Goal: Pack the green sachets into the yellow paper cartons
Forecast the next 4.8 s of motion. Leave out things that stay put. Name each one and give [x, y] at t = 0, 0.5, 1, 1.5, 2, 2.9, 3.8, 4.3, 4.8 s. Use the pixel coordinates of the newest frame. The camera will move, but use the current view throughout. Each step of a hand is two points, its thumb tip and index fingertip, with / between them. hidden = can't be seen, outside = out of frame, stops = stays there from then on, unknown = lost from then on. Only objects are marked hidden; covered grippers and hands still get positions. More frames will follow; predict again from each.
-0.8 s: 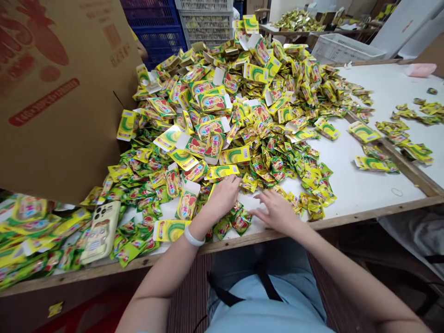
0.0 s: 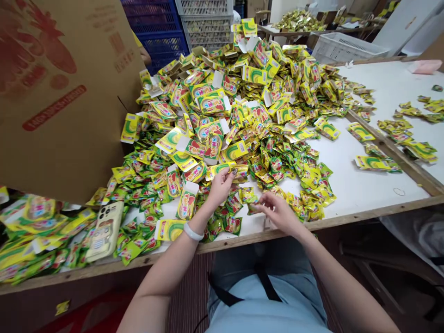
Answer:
yellow paper carton: [222, 170] [222, 170] [222, 170] [230, 173] [238, 177] [255, 200] [299, 170] [299, 169] [334, 161]
bunch of green sachets: [255, 207] [252, 189] [258, 188] [258, 187] [280, 185] [263, 194] hidden hidden hidden
left hand: [240, 173]/[237, 179] [249, 179]/[255, 185] [247, 179]/[251, 176] [246, 185]/[253, 180] [253, 190]/[256, 186] [267, 223]/[267, 199] [241, 217]/[240, 215] [261, 193]/[259, 191] [262, 189]/[255, 193]
right hand: [253, 207]/[258, 208] [259, 197]/[251, 192] [261, 193]/[258, 187] [262, 199]/[255, 195] [274, 192]/[273, 183] [267, 199]/[266, 206] [298, 183]/[305, 172] [295, 171]/[307, 157] [335, 157]/[348, 147]

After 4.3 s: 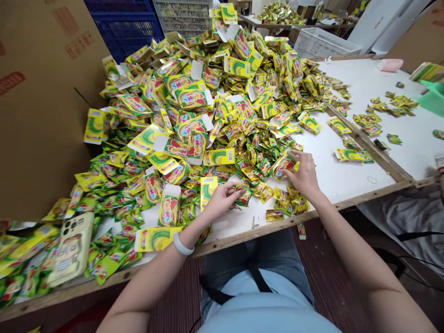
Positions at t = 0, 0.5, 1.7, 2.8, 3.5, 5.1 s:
yellow paper carton: [284, 165] [315, 156] [330, 132] stops
yellow paper carton: [208, 191] [208, 191] hidden [233, 174] [243, 200] [339, 154]
bunch of green sachets: hidden hidden [248, 184] [275, 183] [250, 193] hidden
left hand: [248, 192]/[246, 190] [248, 189]/[241, 193] [218, 188]/[228, 173] [250, 187]/[250, 180] [257, 217]/[251, 209] [242, 177]/[248, 170]
right hand: [280, 167]/[291, 153] [317, 152]/[328, 142] [252, 185]/[250, 185] [275, 185]/[275, 185] [256, 197]/[247, 199] [263, 168]/[266, 166]

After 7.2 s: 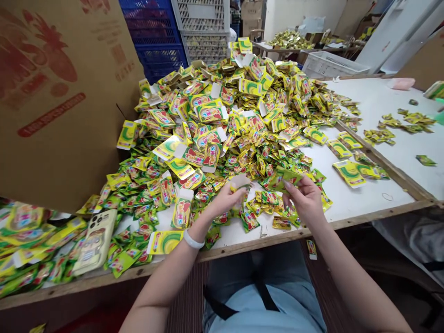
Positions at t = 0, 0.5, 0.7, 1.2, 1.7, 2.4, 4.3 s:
yellow paper carton: [238, 183] [251, 201] [251, 199] [311, 163] [373, 155] [373, 155] hidden
bunch of green sachets: [286, 179] [256, 197] [257, 193] hidden hidden hidden hidden
bunch of green sachets: hidden hidden hidden hidden [279, 191] [270, 197] hidden
left hand: [247, 190]/[249, 188] [264, 215]/[263, 184] [262, 213]/[260, 180] [260, 202]/[256, 185] [256, 217]/[247, 206] [257, 193]/[259, 193] [192, 208]/[180, 205]
right hand: [283, 184]/[284, 183] [261, 202]/[251, 201] [262, 198]/[257, 201] [306, 173]/[308, 170] [281, 193]/[278, 193] [281, 198]/[276, 198] unknown

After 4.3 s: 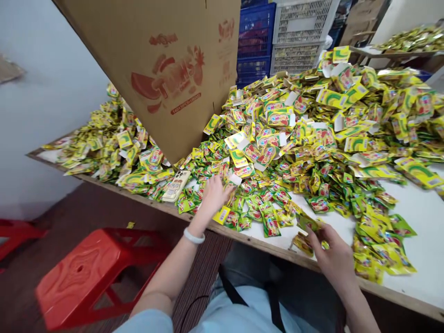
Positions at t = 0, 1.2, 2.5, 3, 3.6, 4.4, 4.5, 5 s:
yellow paper carton: [230, 188] [286, 237] [287, 260] outside outside outside outside hidden
bunch of green sachets: hidden hidden hidden hidden hidden [312, 247] [312, 248] [284, 230]
yellow-green sachet: hidden hidden hidden hidden [236, 278] [187, 332] stops
left hand: [238, 187]/[230, 182] [293, 255]/[300, 223] [295, 282]/[302, 240] [277, 225]/[277, 210] [277, 211]/[272, 205] [258, 209]/[254, 201] [261, 209]/[258, 203] [279, 225]/[275, 214]

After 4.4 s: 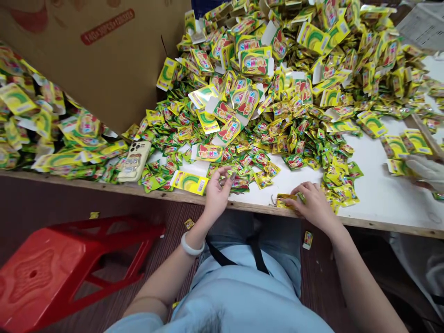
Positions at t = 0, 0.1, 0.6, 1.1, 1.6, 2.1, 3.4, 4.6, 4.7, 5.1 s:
yellow paper carton: [189, 182] [189, 182] [189, 182] [189, 182] [206, 165] [188, 161] [267, 201] [342, 183] [384, 171] [437, 167]
bunch of green sachets: [286, 201] [286, 202] [263, 191] [278, 191] [287, 188] [293, 190] [286, 191] hidden hidden hidden
left hand: [235, 175]/[230, 169] [238, 175]/[235, 169] [258, 187]/[253, 178] [231, 186]/[229, 179] [218, 169]/[200, 158] [191, 170]/[183, 159] [283, 229]/[269, 219] [263, 190]/[264, 178] [251, 175]/[249, 164] [246, 175]/[243, 162]
right hand: [286, 196]/[292, 194] [285, 196]/[292, 198] [267, 189]/[269, 191] [275, 197]/[273, 191] [282, 193]/[281, 190] [290, 192]/[290, 190] [288, 195]/[284, 195] [353, 194]/[349, 189] [366, 176]/[363, 180] [266, 177]/[274, 177]

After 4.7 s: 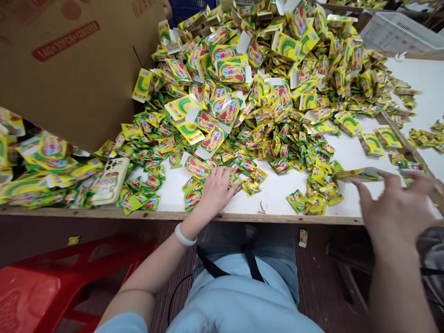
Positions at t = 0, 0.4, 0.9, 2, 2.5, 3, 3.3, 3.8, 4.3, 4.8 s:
yellow paper carton: [361, 174] [407, 168] stops
yellow paper carton: [197, 167] [197, 167] [197, 167] [194, 169] [238, 194] [256, 211] [262, 217] [385, 177] [400, 189] [400, 189]
bunch of green sachets: hidden [258, 183] [246, 188] [270, 189] [286, 182] hidden hidden hidden hidden hidden
bunch of green sachets: hidden hidden hidden hidden hidden hidden hidden hidden [267, 168] [248, 189]
left hand: [239, 185]/[235, 174] [234, 185]/[230, 172] [242, 185]/[246, 192] [204, 168]/[184, 157] [252, 197]/[246, 172] [268, 220]/[262, 175] [272, 232]/[268, 182] [233, 190]/[235, 175] [231, 183]/[231, 174] [251, 192]/[253, 182]
right hand: [346, 179]/[344, 181] [254, 185]/[262, 184] [247, 193]/[248, 180] [269, 193]/[272, 192] [284, 188]/[283, 182] unknown

